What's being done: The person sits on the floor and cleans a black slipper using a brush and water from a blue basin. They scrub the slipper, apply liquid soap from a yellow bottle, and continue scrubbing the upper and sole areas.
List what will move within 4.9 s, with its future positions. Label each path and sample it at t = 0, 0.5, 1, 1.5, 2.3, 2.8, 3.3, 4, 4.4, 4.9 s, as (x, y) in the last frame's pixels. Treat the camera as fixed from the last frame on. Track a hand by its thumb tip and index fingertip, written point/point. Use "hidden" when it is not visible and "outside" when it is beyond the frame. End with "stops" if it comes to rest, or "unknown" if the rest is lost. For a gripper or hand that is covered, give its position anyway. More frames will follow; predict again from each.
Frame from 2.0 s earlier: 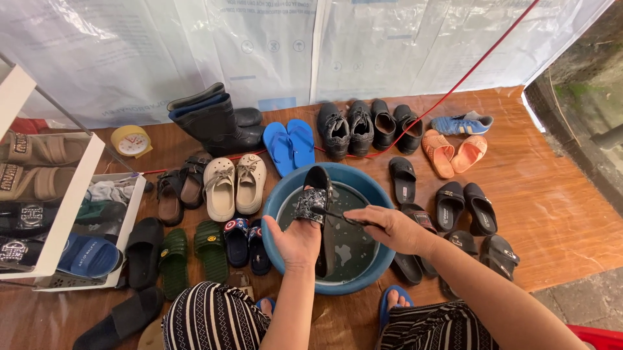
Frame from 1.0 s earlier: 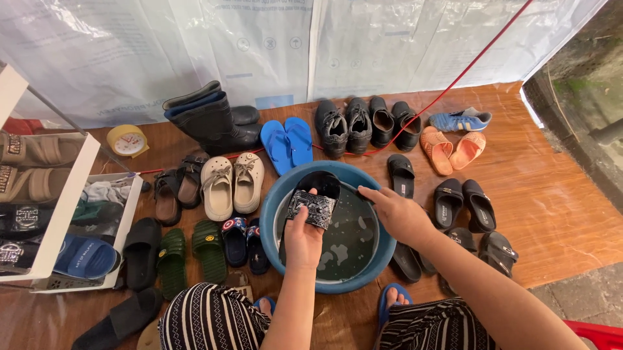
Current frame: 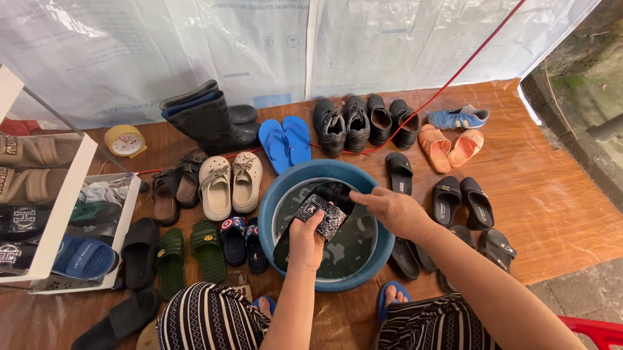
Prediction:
black slide slipper with patterned strap: (315, 218) (311, 216) (307, 215) (310, 215) (314, 216) (309, 215) (311, 214) (320, 214) (317, 220) (323, 201)
long thin scrubbing brush: (349, 197) (359, 192) (359, 193) (356, 206) (350, 206) (360, 191) (359, 190) (356, 201) (344, 207) (327, 219)
left hand: (324, 206)/(321, 204) (314, 207)/(310, 206) (309, 207)/(304, 206) (310, 207)/(306, 208) (312, 207)/(307, 214) (298, 204)/(302, 203) (295, 203)/(307, 198) (302, 204)/(316, 198) (312, 207)/(305, 220) (309, 202)/(307, 200)
right hand: (371, 205)/(350, 193) (376, 201)/(354, 189) (383, 201)/(360, 189) (379, 204)/(356, 193) (372, 207)/(351, 195) (379, 201)/(358, 188) (381, 199)/(360, 185) (377, 203)/(354, 190) (362, 220)/(348, 191) (343, 230)/(338, 222)

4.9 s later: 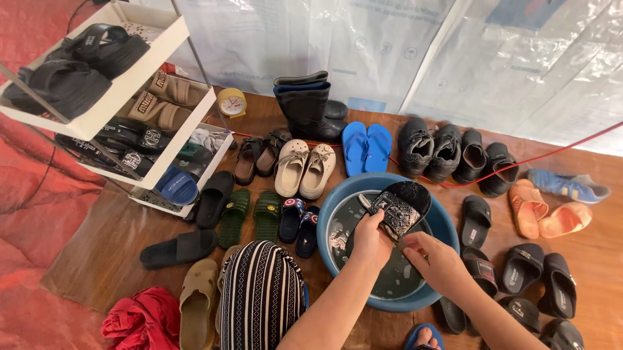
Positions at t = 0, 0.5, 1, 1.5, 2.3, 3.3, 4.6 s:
black slide slipper with patterned strap: (394, 214) (416, 196) (405, 201) (373, 190) (397, 214) (383, 213) (386, 217)
long thin scrubbing brush: (394, 233) (404, 213) (390, 235) (360, 241) (376, 195) (354, 187) (353, 190)
left hand: (381, 210)/(378, 207) (400, 191)/(410, 183) (388, 197)/(398, 200) (369, 205)/(379, 207) (365, 200)/(374, 195) (349, 194)/(343, 193) (346, 196)/(340, 195)
right hand: (407, 250)/(403, 240) (415, 233)/(404, 230) (427, 256)/(399, 212) (428, 233)/(389, 207) (421, 231)/(412, 222) (395, 219)/(396, 199) (411, 221)/(395, 201)

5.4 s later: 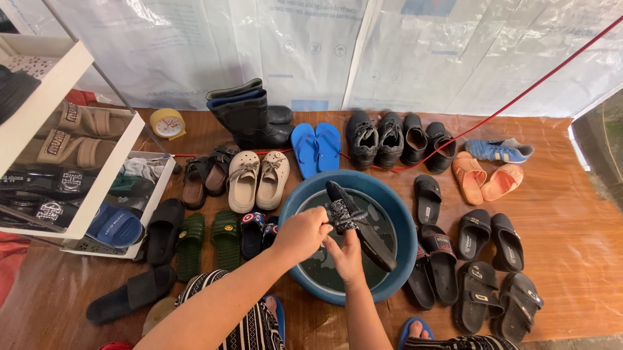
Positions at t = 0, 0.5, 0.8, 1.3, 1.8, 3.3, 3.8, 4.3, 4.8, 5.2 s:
black slide slipper with patterned strap: (358, 225) (360, 223) (356, 223) (361, 220) (384, 226) (368, 229) (368, 228) (371, 227) stops
long thin scrubbing brush: (333, 223) (328, 212) (354, 248) (342, 220) hidden (362, 245) (366, 241) (345, 215) (334, 207) (338, 206)
left hand: (326, 221)/(320, 223) (324, 218)/(318, 220) (344, 244)/(339, 244) (331, 225)/(327, 225) (306, 242)/(304, 246) (339, 246)/(348, 238) (339, 243)/(348, 236) (332, 226)/(338, 218) (323, 216)/(331, 205) (324, 219)/(333, 207)
right hand: (318, 236)/(332, 214) (323, 238)/(340, 216) (329, 243)/(343, 226) (324, 237)/(339, 218) (373, 225)/(383, 212) (340, 244)/(352, 228) (336, 242)/(345, 239) (333, 241)/(348, 222) (342, 241)/(360, 217) (342, 244)/(363, 219)

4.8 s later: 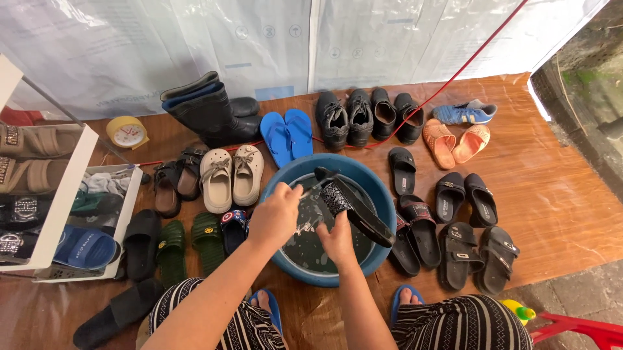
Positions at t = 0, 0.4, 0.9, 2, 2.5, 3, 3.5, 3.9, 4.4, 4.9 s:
black slide slipper with patterned strap: (351, 206) (350, 205) (355, 206) (351, 207) (347, 207) (347, 203) (344, 205) (335, 207) (335, 207) (331, 211)
long thin scrubbing brush: (307, 193) (310, 192) (320, 208) (311, 200) (340, 225) (318, 207) (335, 211) (343, 213) (332, 222) (345, 224)
left hand: (296, 205)/(303, 193) (298, 207)/(305, 194) (303, 218)/(310, 206) (302, 218)/(309, 203) (316, 230)/(325, 220) (305, 217)/(312, 207) (318, 229)/(320, 223) (322, 234)/(320, 226) (309, 204)/(304, 200) (316, 212)/(306, 204)
right hand: (322, 226)/(336, 199) (324, 228)/(340, 201) (324, 222)/(346, 192) (319, 227)/(336, 198) (319, 227)/(328, 204) (320, 227)/(328, 203) (327, 213)/(328, 210) (328, 207)/(329, 206) (322, 230)/(315, 222) (337, 228)/(327, 221)

